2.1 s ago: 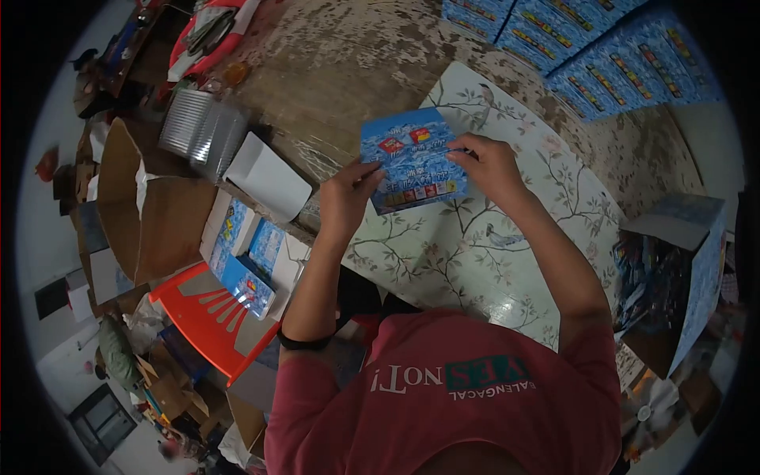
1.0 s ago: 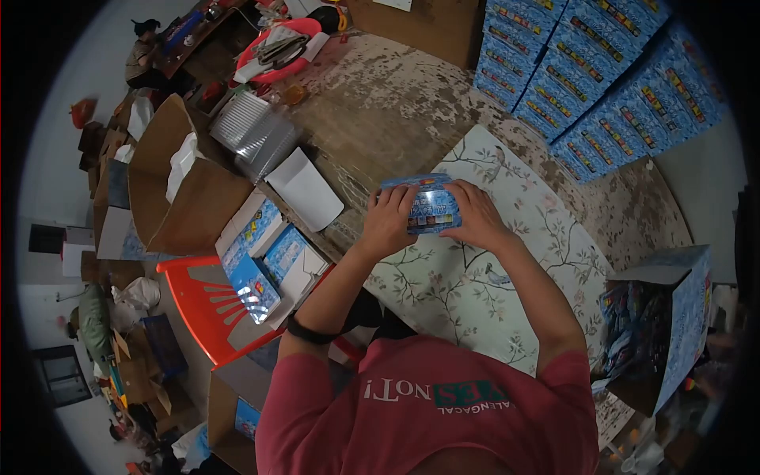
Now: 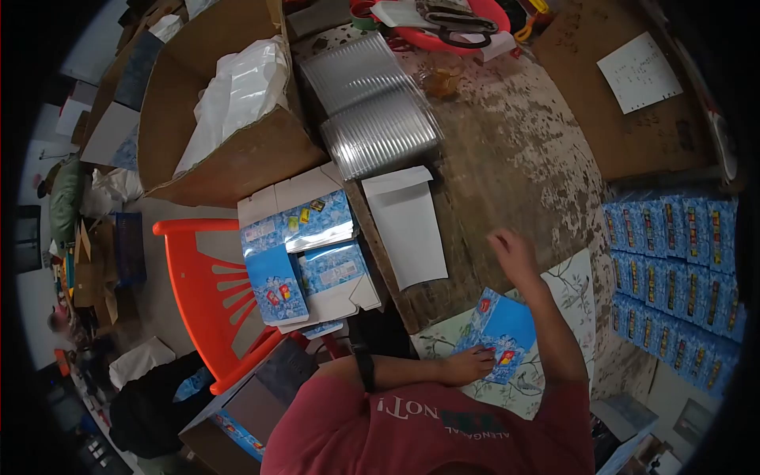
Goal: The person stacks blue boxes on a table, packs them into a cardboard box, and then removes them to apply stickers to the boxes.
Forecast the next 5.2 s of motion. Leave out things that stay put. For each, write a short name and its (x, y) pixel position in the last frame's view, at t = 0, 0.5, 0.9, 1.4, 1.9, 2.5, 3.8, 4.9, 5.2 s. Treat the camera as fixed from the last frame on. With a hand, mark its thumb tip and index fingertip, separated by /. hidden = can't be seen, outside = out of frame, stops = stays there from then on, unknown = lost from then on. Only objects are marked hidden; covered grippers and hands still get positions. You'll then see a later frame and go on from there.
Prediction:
blue printed box: (499, 336) (490, 349) (490, 349) (490, 349) (490, 349) (490, 349) (490, 349) (500, 335) (503, 344)
white sticker sheet: (405, 228) (474, 215) (522, 343) (560, 441) (573, 422) (576, 402) (501, 373) (469, 206) (469, 206)
left hand: (476, 376)/(488, 368) (396, 228)/(439, 233) (529, 361)/(539, 341) (583, 454)/(607, 436) (575, 468)/(603, 456) (577, 458)/(590, 457) (532, 381)/(531, 370) (478, 377)/(497, 369) (477, 380)/(488, 366)
right hand: (490, 242)/(493, 242) (507, 254)/(511, 250) (558, 392)/(574, 383) (593, 452)/(615, 434) (588, 465)/(599, 456) (590, 462)/(596, 457) (576, 416)/(579, 413) (484, 377)/(484, 377) (515, 373)/(516, 373)

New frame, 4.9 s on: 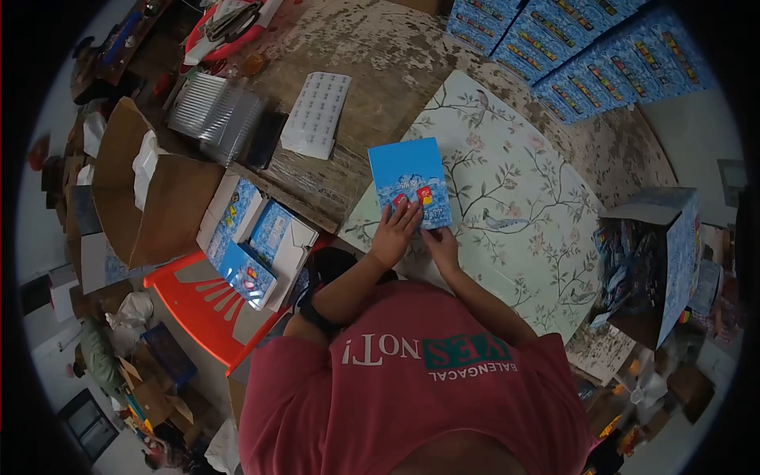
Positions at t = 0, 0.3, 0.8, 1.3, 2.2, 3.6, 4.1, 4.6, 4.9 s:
blue printed box: (410, 184) (413, 188) (412, 207) (369, 393) (308, 428) hidden hidden hidden hidden
left hand: (408, 230)/(419, 211) (404, 232)/(400, 212) (407, 231)/(415, 218) (364, 436)/(345, 400) (306, 438)/(309, 423) outside unknown
right hand: (424, 231)/(428, 232) (467, 213)/(471, 214) (404, 164)/(415, 151) (419, 353)/(428, 322) (320, 428)/(312, 409) (431, 472)/(409, 465) outside outside (591, 400)/(588, 400)

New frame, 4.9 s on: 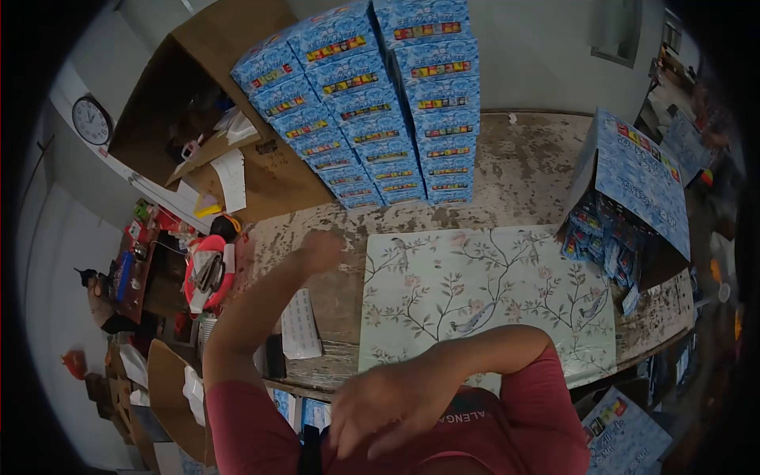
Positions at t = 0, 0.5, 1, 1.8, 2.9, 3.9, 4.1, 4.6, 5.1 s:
stack of blue boxes: (374, 119) (374, 119) (397, 157) (378, 148) (369, 161) (352, 194) (348, 186) stops
left hand: (341, 256)/(337, 251) (324, 198)/(324, 207) (329, 178)/(340, 179) (325, 209)/(336, 205) (247, 236)/(252, 229) (191, 175)/(185, 176) (209, 186)/(211, 186) (213, 176)/(211, 180) (221, 197)/(217, 195)
right hand: (383, 429)/(357, 427) (486, 181)/(488, 183) (484, 171)/(481, 172) (490, 190)/(486, 186) (545, 182)/(539, 183) (534, 83)/(528, 73) (509, 96)/(513, 78) (492, 91)/(501, 79) (313, 189)/(311, 182)

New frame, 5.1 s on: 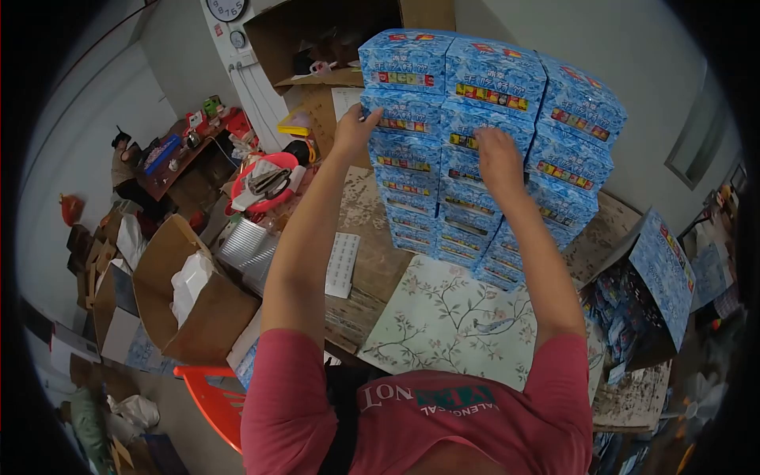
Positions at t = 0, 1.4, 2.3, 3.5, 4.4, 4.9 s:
white sticker sheet: (340, 265) (354, 249) (491, 227) (438, 247) (499, 278) (496, 267)
left hand: (380, 110)/(366, 109) (344, 246)/(346, 242) (452, 233)/(437, 211) (480, 281)/(497, 229) (489, 247)/(497, 225) (483, 237)/(488, 225)
right hand: (479, 144)/(478, 139) (397, 254)/(397, 253) (514, 247)/(512, 236) (498, 290)/(493, 255) (541, 275)/(569, 244) (540, 267)/(543, 264)

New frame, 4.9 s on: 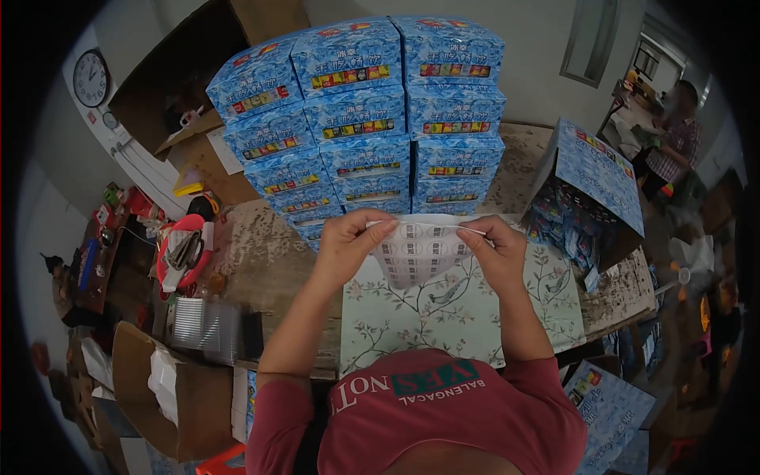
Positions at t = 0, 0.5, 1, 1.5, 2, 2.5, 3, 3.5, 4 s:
white sticker sheet: (419, 247) (424, 278) (436, 274) (442, 229) (441, 224) (464, 232) (450, 225) (450, 190) (437, 177)
left hand: (389, 228)/(390, 213) (427, 224)/(425, 216) (441, 206)/(439, 203) (442, 170)/(444, 163) (442, 168)/(444, 156) (446, 181)/(447, 168) (444, 172)/(444, 171) (434, 146)/(433, 135) (429, 113)/(422, 91)
right hand: (462, 232)/(464, 228) (463, 217)/(465, 206) (465, 210)/(461, 203) (475, 156)/(475, 156) (466, 153)/(472, 143) (483, 187)/(485, 178) (468, 183)/(463, 169) (472, 140)/(474, 137) (465, 100)/(473, 89)

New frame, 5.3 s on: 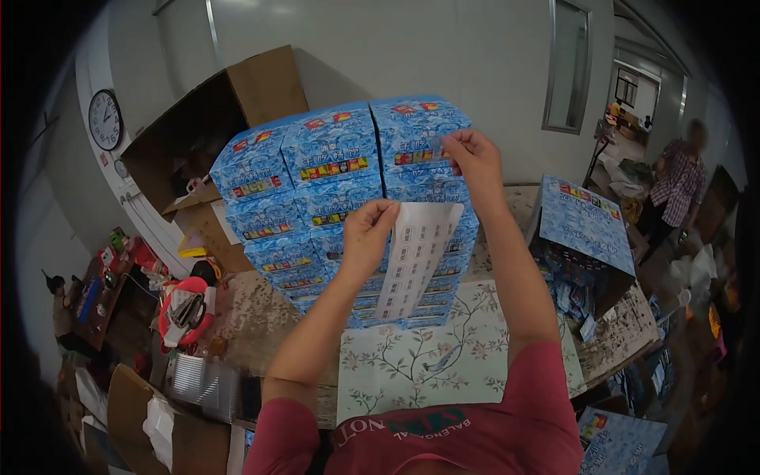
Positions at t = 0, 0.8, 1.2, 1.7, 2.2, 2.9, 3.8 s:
white sticker sheet: (418, 255) (342, 272) (338, 272) (335, 272) (357, 304) (363, 313) (348, 350)
left hand: (395, 208)/(400, 210) (328, 242)/(327, 241) (330, 243)/(329, 243) (319, 250)/(321, 251) (299, 256)/(307, 260) (341, 286)/(315, 255) (346, 298)/(348, 298)
right hand: (445, 141)/(446, 147) (340, 194)/(343, 199) (341, 194)/(354, 182) (341, 210)/(349, 194) (394, 283)/(401, 277) (394, 292)/(395, 259) (371, 297)/(361, 289)

